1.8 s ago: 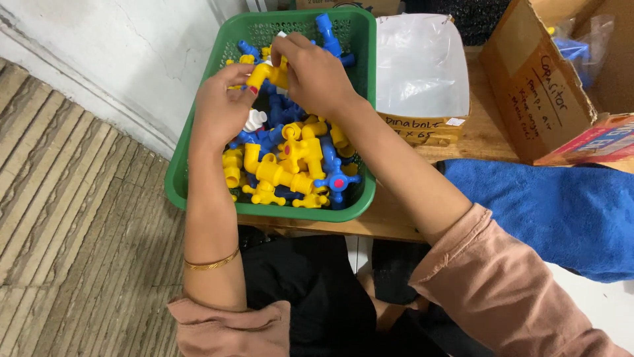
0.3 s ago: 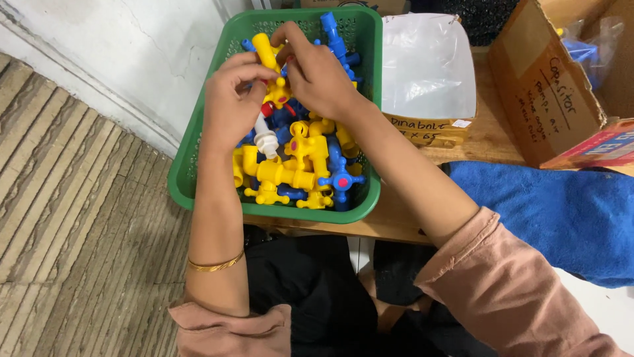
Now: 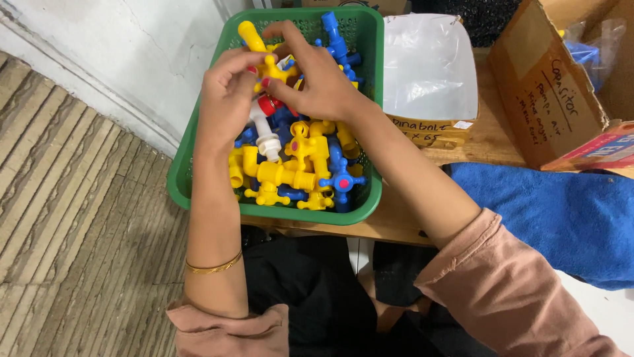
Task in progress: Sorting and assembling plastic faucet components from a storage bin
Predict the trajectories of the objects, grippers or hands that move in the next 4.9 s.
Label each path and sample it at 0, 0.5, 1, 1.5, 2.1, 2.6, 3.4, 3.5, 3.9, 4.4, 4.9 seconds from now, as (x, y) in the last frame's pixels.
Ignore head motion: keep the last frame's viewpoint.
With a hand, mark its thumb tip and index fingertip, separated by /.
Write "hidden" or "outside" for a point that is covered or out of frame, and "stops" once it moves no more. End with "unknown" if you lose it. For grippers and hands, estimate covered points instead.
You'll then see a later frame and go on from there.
yellow plastic faucet: (267, 61) (287, 48) (282, 36) (297, 78) (295, 83) (301, 87) stops
yellow plastic faucet: hidden hidden (246, 73) (246, 73) (246, 73) (259, 71) (462, 141) (489, 158) (437, 179) (457, 210) (454, 214)
yellow faucet nozzle: hidden hidden hidden hidden hidden hidden (530, 166) (540, 178) (473, 204) (494, 211) (487, 210)
left hand: (252, 70)/(271, 57) (269, 92)/(274, 66) (237, 87)/(228, 65) (254, 112)/(234, 81) (238, 94)/(243, 98) (236, 95)/(244, 76) (480, 231)/(432, 172) (490, 231)/(456, 180) (426, 196)/(406, 170) (470, 220)/(466, 188) (471, 218)/(449, 189)
right hand: (269, 77)/(265, 38) (308, 34)/(289, 17) (301, 49)/(286, 33) (298, 77)/(292, 76) (301, 49)/(306, 49) (305, 44)/(303, 40) (491, 150)/(495, 160) (508, 163)/(505, 174) (490, 185)/(458, 187) (513, 183)/(477, 206) (497, 185)/(483, 216)

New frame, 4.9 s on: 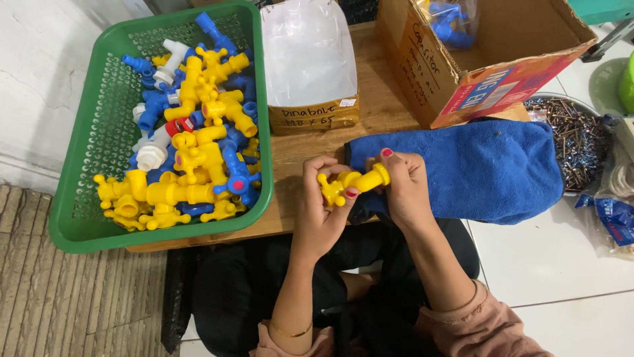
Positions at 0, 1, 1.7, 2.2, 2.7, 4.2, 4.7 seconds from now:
yellow plastic faucet: (344, 185) (332, 177) (321, 193) (317, 186) (335, 186) (337, 179) (341, 181)
yellow faucet nozzle: (381, 174) (370, 166) (356, 168) (343, 169) (367, 174) (367, 152) (375, 160)
blue cloth: (460, 172) (460, 172) (460, 172) (460, 172) (450, 185) (453, 172) (453, 172)
left hand: (354, 186)/(336, 162) (317, 166)/(326, 168) (319, 169)/(331, 167) (306, 170)/(318, 170) (326, 185)/(322, 183) (345, 193)/(329, 162) (348, 192)/(337, 171)
right hand: (385, 148)/(380, 180) (359, 148)/(362, 164) (345, 139)/(355, 193) (308, 165)/(318, 152) (480, 180)/(496, 149) (409, 146)/(391, 150) (387, 150)/(375, 178)

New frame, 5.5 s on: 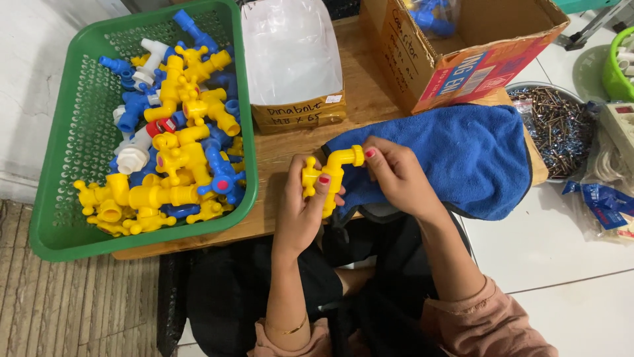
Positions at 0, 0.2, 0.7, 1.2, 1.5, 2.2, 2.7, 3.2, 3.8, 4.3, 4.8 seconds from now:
right hand: (368, 147)/(360, 167) (360, 151)/(354, 155) (369, 145)/(356, 162) (364, 152)/(357, 146) (360, 159)/(353, 133) (364, 147)/(355, 150) (375, 138)/(360, 160) (365, 150)/(356, 134) (362, 155)/(356, 132) (368, 150)/(360, 139) (368, 148)/(357, 140)

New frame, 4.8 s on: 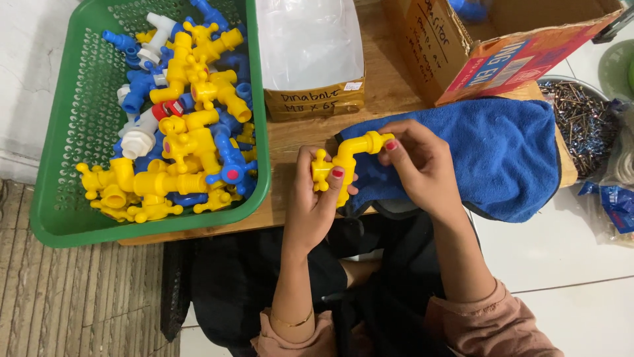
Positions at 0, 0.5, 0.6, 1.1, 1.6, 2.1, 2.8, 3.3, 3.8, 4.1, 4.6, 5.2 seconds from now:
green plastic basket: (155, 115) (155, 115) (155, 115) (155, 115) (155, 115) (155, 115) (155, 115) (169, 106) (179, 105) (175, 111) (144, 121) (144, 121)
yellow plastic faucet: (342, 165) (342, 165) (341, 165) (343, 163) (331, 185) (190, 125) (232, 147) stops
yellow faucet nozzle: (378, 142) (369, 161) (369, 160) (380, 146) (372, 148) (229, 115) hidden hidden hidden hidden hidden hidden
left hand: (340, 166)/(334, 162) (339, 166)/(333, 163) (340, 167)/(334, 164) (356, 176)/(333, 166) (339, 217)/(311, 186) (195, 141)/(166, 117) (194, 130)/(147, 93) (93, 94)/(77, 72) (100, 113)/(107, 96) (127, 133)/(127, 137) (75, 109)/(96, 92) outside/(36, 70)
right hand: (388, 142)/(376, 133) (368, 171)/(358, 147) (361, 172)/(357, 154) (374, 154)/(375, 133) (369, 157)/(373, 138) (232, 121)/(231, 111) (267, 118)/(231, 85) (187, 78)/(147, 46) (139, 94)/(117, 99) (130, 86)/(142, 78) (134, 62)/(153, 55) (109, 186)/(89, 176)

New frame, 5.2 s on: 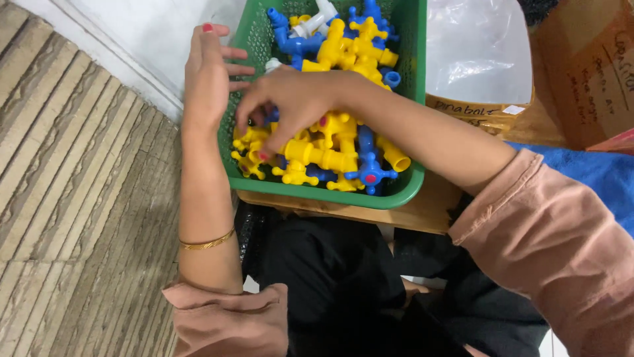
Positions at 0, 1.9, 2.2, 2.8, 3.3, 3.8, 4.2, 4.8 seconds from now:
yellow plastic faucet: (254, 143) (317, 30) (412, 131) (478, 214) (469, 184) (475, 191) (468, 193) (468, 191)
yellow faucet nozzle: hidden (341, 89) (495, 196) (580, 204) (528, 176) (532, 182) (528, 185) (525, 182)
left hand: (209, 31)/(232, 34) (315, 75)/(280, 16) (480, 215)/(445, 99) (547, 241)/(495, 207) (492, 199)/(469, 160) (498, 200)/(485, 186) (476, 185)/(472, 193) (482, 188)/(472, 190)

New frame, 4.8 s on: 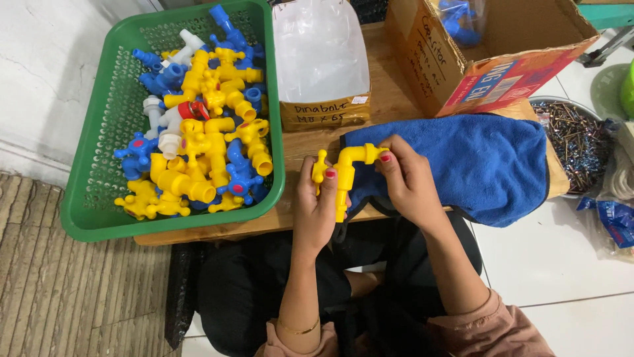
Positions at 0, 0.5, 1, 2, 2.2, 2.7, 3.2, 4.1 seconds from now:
yellow plastic faucet: (343, 173) (342, 171) (342, 170) (344, 171) (342, 169) (345, 172) (344, 171) (332, 214)
left hand: (332, 168)/(337, 171) (332, 168)/(338, 169) (334, 169)/(338, 169) (335, 169)/(337, 172) (334, 168)/(337, 171) (337, 168)/(339, 170) (336, 168)/(339, 170) (327, 237)/(313, 205)
right hand: (385, 149)/(375, 158) (384, 154)/(378, 144) (382, 153)/(377, 151) (385, 149)/(375, 159) (382, 157)/(379, 143) (396, 139)/(381, 160) (387, 153)/(383, 137) (380, 159)/(392, 152)

